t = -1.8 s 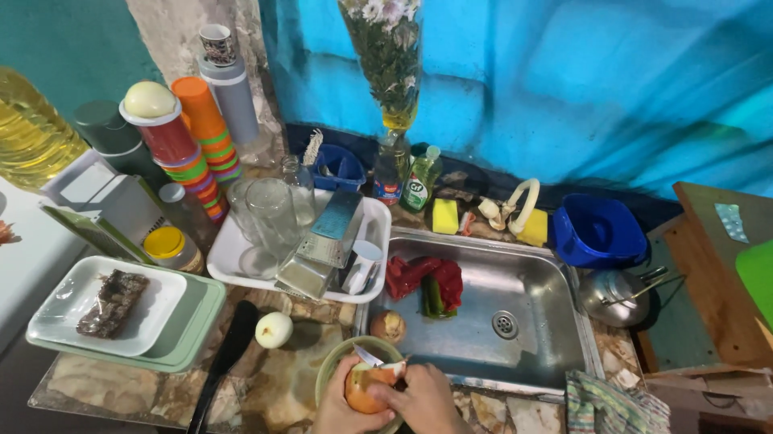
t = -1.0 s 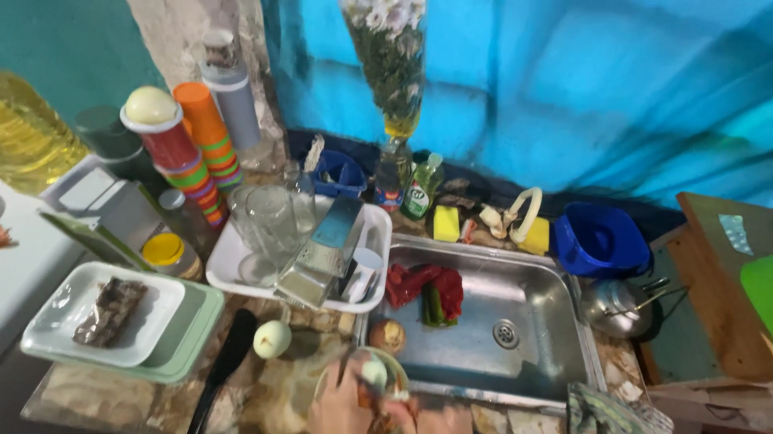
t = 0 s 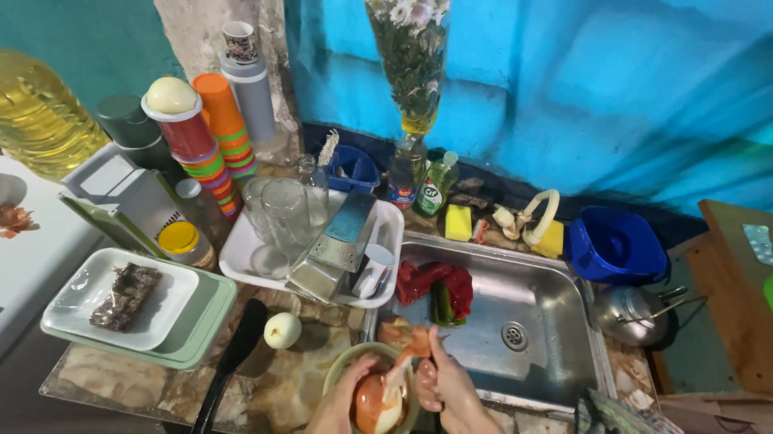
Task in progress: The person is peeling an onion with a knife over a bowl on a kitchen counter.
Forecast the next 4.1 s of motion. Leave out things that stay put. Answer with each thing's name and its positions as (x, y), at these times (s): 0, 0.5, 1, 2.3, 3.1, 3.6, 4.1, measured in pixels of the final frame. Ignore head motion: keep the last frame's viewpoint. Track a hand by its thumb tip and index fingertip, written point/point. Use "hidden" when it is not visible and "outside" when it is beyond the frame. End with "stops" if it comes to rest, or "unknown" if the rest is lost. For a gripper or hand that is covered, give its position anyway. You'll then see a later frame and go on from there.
large onion: (377, 405) (322, 380) (290, 376) (326, 373) (350, 382) (307, 364) (328, 382)
black-handled kitchen knife: (430, 346) (464, 338) (385, 369) (398, 364) (388, 349) (384, 380) (382, 362)
left hand: (378, 426)/(367, 361) (323, 397)/(314, 351) (273, 388)/(288, 352) (298, 366)/(329, 354) (330, 360)/(351, 363) (283, 353)/(311, 349) (300, 359)/(327, 357)
right hand: (438, 330)/(436, 374) (478, 319)/(467, 356) (371, 401)/(393, 367) (402, 389)/(409, 377) (372, 378)/(370, 367) (379, 413)/(386, 401) (387, 376)/(394, 366)

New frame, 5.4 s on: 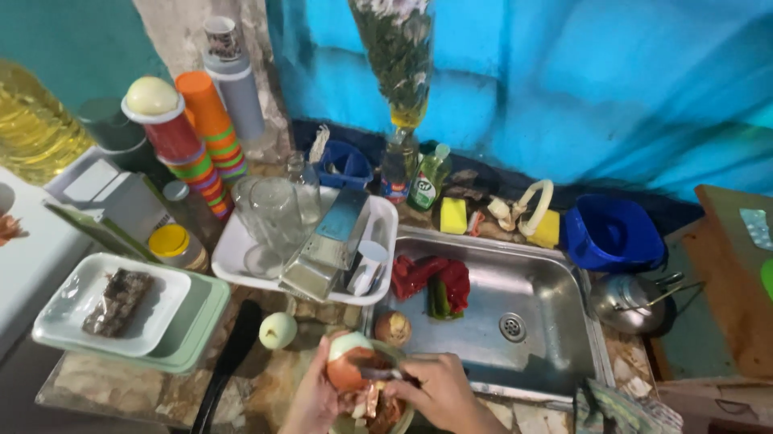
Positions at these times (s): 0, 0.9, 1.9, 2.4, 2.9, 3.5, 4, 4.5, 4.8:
large onion: (350, 362) (368, 387) (380, 406) (378, 413) (381, 408) (374, 408) (374, 406) (323, 380) (326, 386)
black-handled kitchen knife: (386, 375) (372, 366) (376, 397) (376, 404) (383, 411) (382, 392) (378, 403) (371, 384) (381, 381)
left hand: (323, 344)/(350, 340) (344, 363)/(368, 356) (367, 377)/(379, 369) (365, 381)/(392, 389) (362, 378)/(391, 381) (352, 375)/(384, 370) (359, 379)/(387, 381) (298, 358)/(323, 357) (297, 362)/(328, 363)
right hand: (382, 398)/(397, 390) (368, 433)/(390, 364) (386, 408)/(402, 396) (385, 418)/(408, 409) (389, 425)/(419, 418) (380, 433)/(399, 379) (386, 419)/(410, 414) (379, 397)/(398, 399) (387, 396)/(394, 381)

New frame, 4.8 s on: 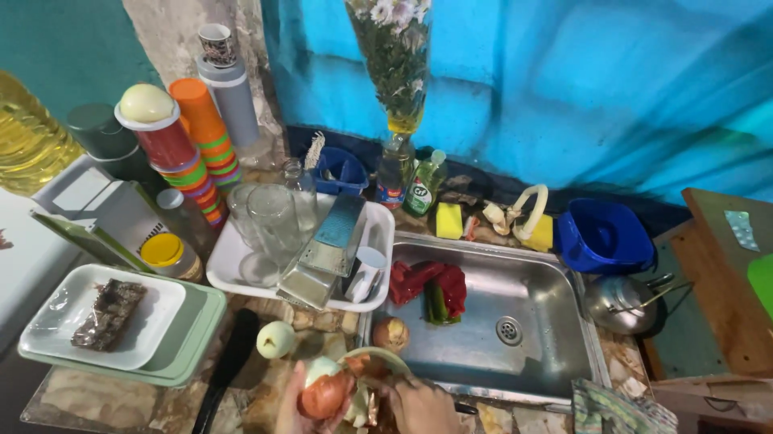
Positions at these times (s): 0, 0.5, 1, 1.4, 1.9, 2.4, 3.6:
large onion: (325, 388) (349, 386) (354, 385) (327, 393) (327, 388) (353, 382) (362, 389)
black-handled kitchen knife: (380, 382) (364, 363) (384, 367) (382, 382) (382, 363) (382, 380) (382, 383)
left hand: (296, 365)/(327, 365) (321, 368)/(345, 360) (375, 408)/(354, 356) (322, 394)/(328, 377) (305, 389)/(327, 371) (339, 370)/(362, 366) (358, 376)/(364, 358)
right hand: (387, 397)/(393, 382) (366, 386)/(373, 378) (376, 385)/(375, 388) (386, 399)/(402, 393) (389, 391)/(393, 366) (379, 405)/(398, 377) (388, 421)/(406, 399)

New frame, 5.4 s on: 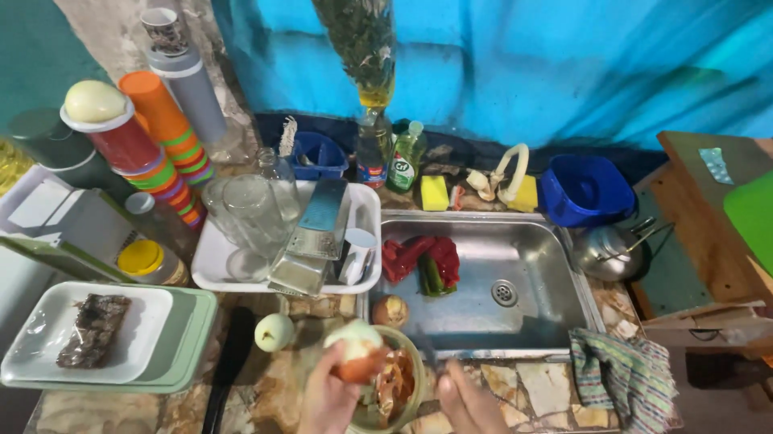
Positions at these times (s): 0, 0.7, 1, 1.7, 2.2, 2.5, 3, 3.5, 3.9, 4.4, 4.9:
large onion: (355, 352) (377, 385) (378, 386) (330, 364) (353, 372) (359, 369) (365, 363) (367, 361) (365, 360) (347, 355) (351, 352)
black-handled kitchen knife: hidden (383, 361) (382, 384) (387, 363) (359, 349) (363, 356) (367, 361) (369, 370) (362, 398) (395, 382) (384, 348)
left hand: (329, 342)/(353, 331) (351, 356)/(385, 356) (365, 351)/(400, 360) (305, 342)/(332, 328) (327, 345)/(355, 338) (336, 344)/(362, 342) (344, 333)/(367, 345) (343, 332)/(372, 351) (351, 340)/(375, 349) (318, 330)/(355, 335) (344, 343)/(347, 336)

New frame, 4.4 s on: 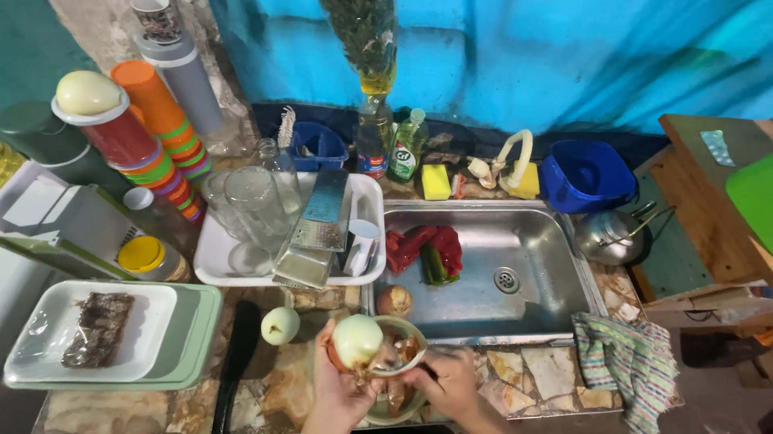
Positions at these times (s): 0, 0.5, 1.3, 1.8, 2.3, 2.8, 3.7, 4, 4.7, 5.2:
large onion: (356, 342) (358, 340) (367, 349) (368, 355) (378, 363) (367, 360) (346, 350) (325, 349) (365, 349) (373, 355)
black-handled kitchen knife: (405, 368) (393, 334) (423, 331) (432, 327) (444, 326) (424, 378) (447, 358) (389, 341) (404, 338) (420, 355)
left hand: (327, 318)/(363, 322) (352, 330)/(354, 324) (375, 341)/(359, 331) (364, 359)/(367, 346) (395, 371)/(380, 336) (363, 357)/(350, 342) (309, 339)/(343, 326) (291, 341)/(319, 329) (324, 336)/(361, 329) (342, 343)/(375, 337)
right hand: (403, 379)/(410, 367) (375, 368)/(392, 334) (395, 347)/(399, 344) (408, 344)/(411, 344) (418, 337)/(417, 332) (421, 347)/(424, 341) (438, 365)/(448, 349) (396, 363)/(405, 336) (392, 367)/(392, 329) (396, 362)/(398, 337)

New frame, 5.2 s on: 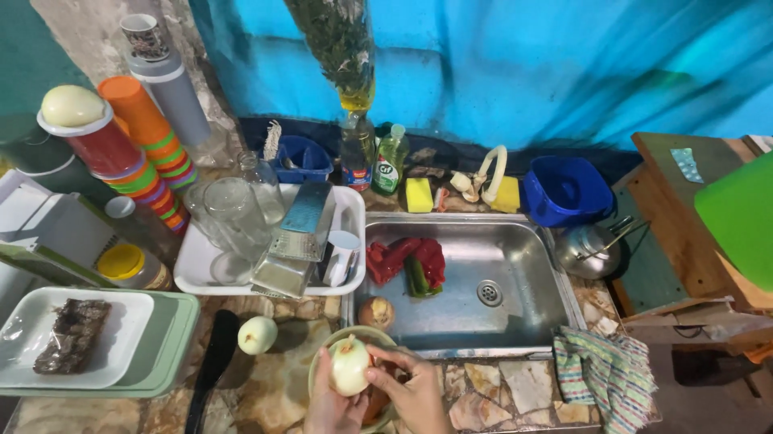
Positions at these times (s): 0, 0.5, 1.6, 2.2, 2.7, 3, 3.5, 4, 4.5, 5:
large onion: (349, 366) (353, 373) (353, 345) (365, 345) (393, 344) (396, 343) (435, 333) (416, 340) (410, 337) (403, 338)
black-handled kitchen knife: (390, 368) (423, 346) (402, 350) (418, 336) (431, 325) (431, 328) (460, 317) (445, 323) (436, 332) (433, 327)
left hand: (318, 354)/(353, 349) (329, 352)/(352, 348) (346, 340)/(344, 321) (359, 343)/(357, 318) (368, 358)/(377, 344) (367, 355)/(371, 352) (349, 352)/(350, 349) (383, 372)/(376, 364) (378, 366)/(370, 353) (379, 359)/(365, 324)
right hand: (366, 374)/(370, 349) (402, 344)/(399, 334) (381, 342)/(373, 335) (386, 345)/(384, 324) (410, 336)/(391, 338) (424, 331)/(394, 336) (465, 322)/(429, 328) (443, 325)/(416, 330) (436, 321)/(409, 330) (427, 322)/(402, 332)

